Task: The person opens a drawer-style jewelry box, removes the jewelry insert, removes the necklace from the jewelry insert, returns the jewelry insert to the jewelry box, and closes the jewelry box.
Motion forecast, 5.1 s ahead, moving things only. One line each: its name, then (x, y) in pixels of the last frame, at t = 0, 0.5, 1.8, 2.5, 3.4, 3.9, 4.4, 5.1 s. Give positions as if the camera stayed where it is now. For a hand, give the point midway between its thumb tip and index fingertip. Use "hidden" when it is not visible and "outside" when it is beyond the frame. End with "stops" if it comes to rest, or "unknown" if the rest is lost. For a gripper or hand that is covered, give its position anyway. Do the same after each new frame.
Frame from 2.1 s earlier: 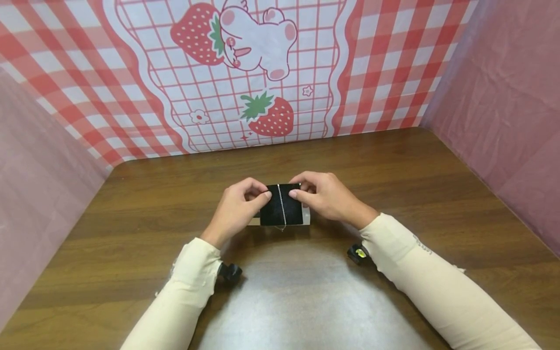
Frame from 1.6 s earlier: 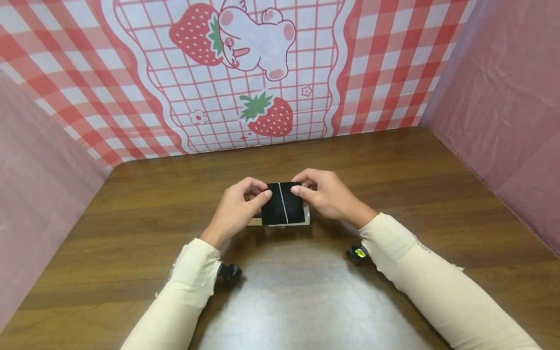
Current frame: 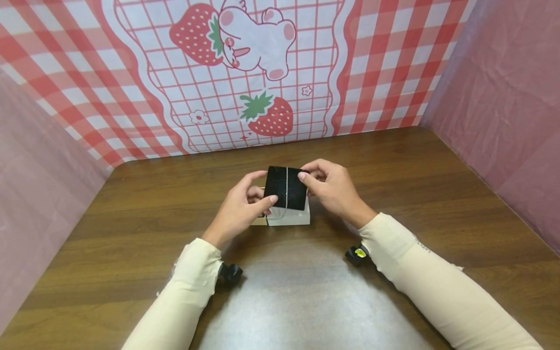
silver necklace with pendant: (287, 194) (285, 190) (287, 187) (284, 184) (283, 182) (280, 183) (275, 184) (273, 184)
left hand: (279, 185) (281, 187) (276, 183) (272, 185) (270, 190) (266, 187) stops

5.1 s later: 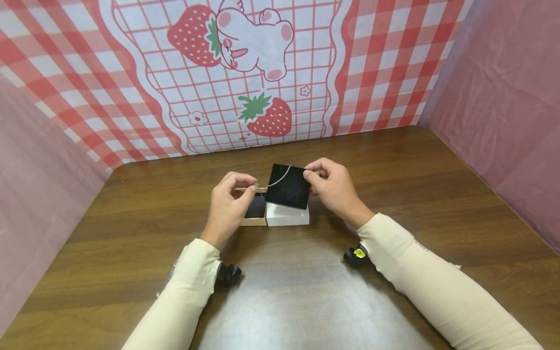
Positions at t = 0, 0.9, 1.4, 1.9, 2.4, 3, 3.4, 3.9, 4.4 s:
silver necklace with pendant: (272, 185) (261, 181) (257, 181) (256, 181) (254, 187) (253, 189) (253, 189) (253, 192) (250, 192)
left hand: (261, 184) (254, 180) (248, 176) (248, 175) (246, 172) (244, 170) (243, 170) (239, 169) (236, 166)

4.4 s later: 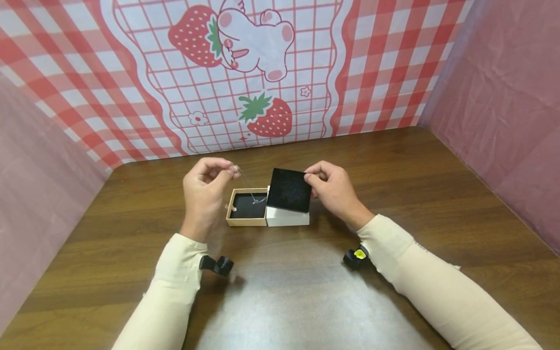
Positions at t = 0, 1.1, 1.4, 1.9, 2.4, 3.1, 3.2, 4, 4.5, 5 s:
silver necklace with pendant: (250, 193) (239, 185) (227, 194) (228, 190) (219, 190) (207, 186) (204, 186) stops
left hand: (237, 166) (220, 158) (217, 157) (208, 154) (198, 152) (177, 147) (174, 146) (173, 150) (176, 151) (180, 152)

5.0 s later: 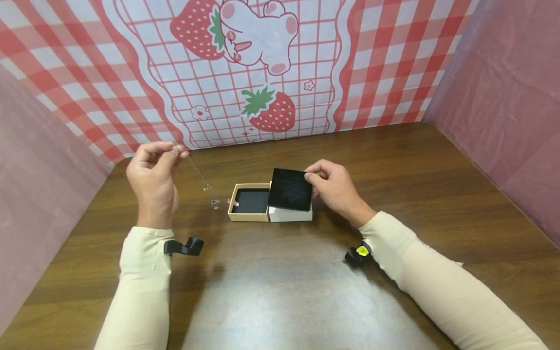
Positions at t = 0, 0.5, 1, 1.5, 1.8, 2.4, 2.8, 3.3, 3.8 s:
silver necklace with pendant: (206, 186) (207, 188) (207, 189) (207, 190) (207, 190) (208, 192) (209, 194) (211, 198) (212, 200)
left hand: (182, 147) (185, 149) (185, 150) (185, 152) (185, 154) (188, 156) (191, 159) (196, 164) (201, 167)

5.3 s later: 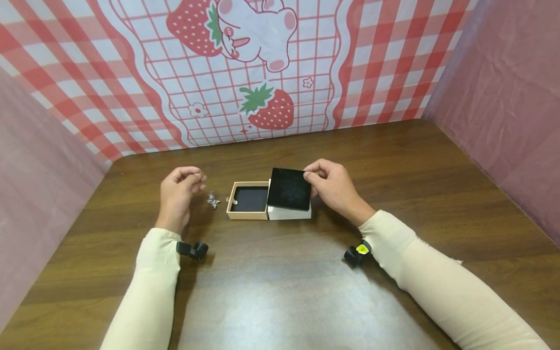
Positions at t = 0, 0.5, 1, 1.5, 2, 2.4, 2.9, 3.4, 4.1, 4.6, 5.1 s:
black square jewelry insert: (289, 189) (289, 189) (289, 189) (289, 189) (289, 189) (289, 189) (289, 189) (283, 190) (270, 187) (263, 186) (262, 184)
left hand: (208, 173) (211, 177) (214, 179) (218, 181) (224, 184) (229, 187) (233, 191) stops
right hand: (309, 175) (309, 175) (309, 175) (309, 175) (309, 175) (309, 175) (308, 175) (302, 175) (290, 172) (282, 171) (282, 170)

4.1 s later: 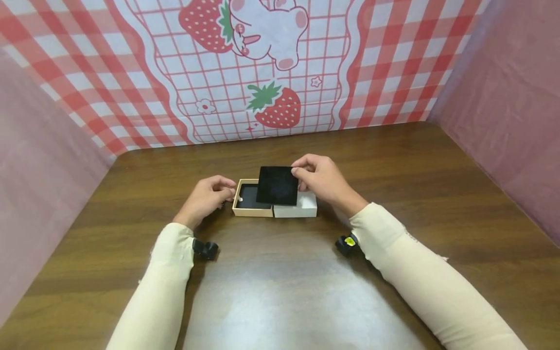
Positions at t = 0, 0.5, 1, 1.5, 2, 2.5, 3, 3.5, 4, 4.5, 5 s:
black square jewelry insert: (277, 185) (270, 184) (269, 182) (263, 185) (257, 188) (255, 190) (254, 190) (253, 192) stops
right hand: (297, 171) (289, 169) (289, 168) (283, 170) (277, 170) (275, 173) (274, 174) (273, 176) (273, 179) (265, 187) (268, 187)

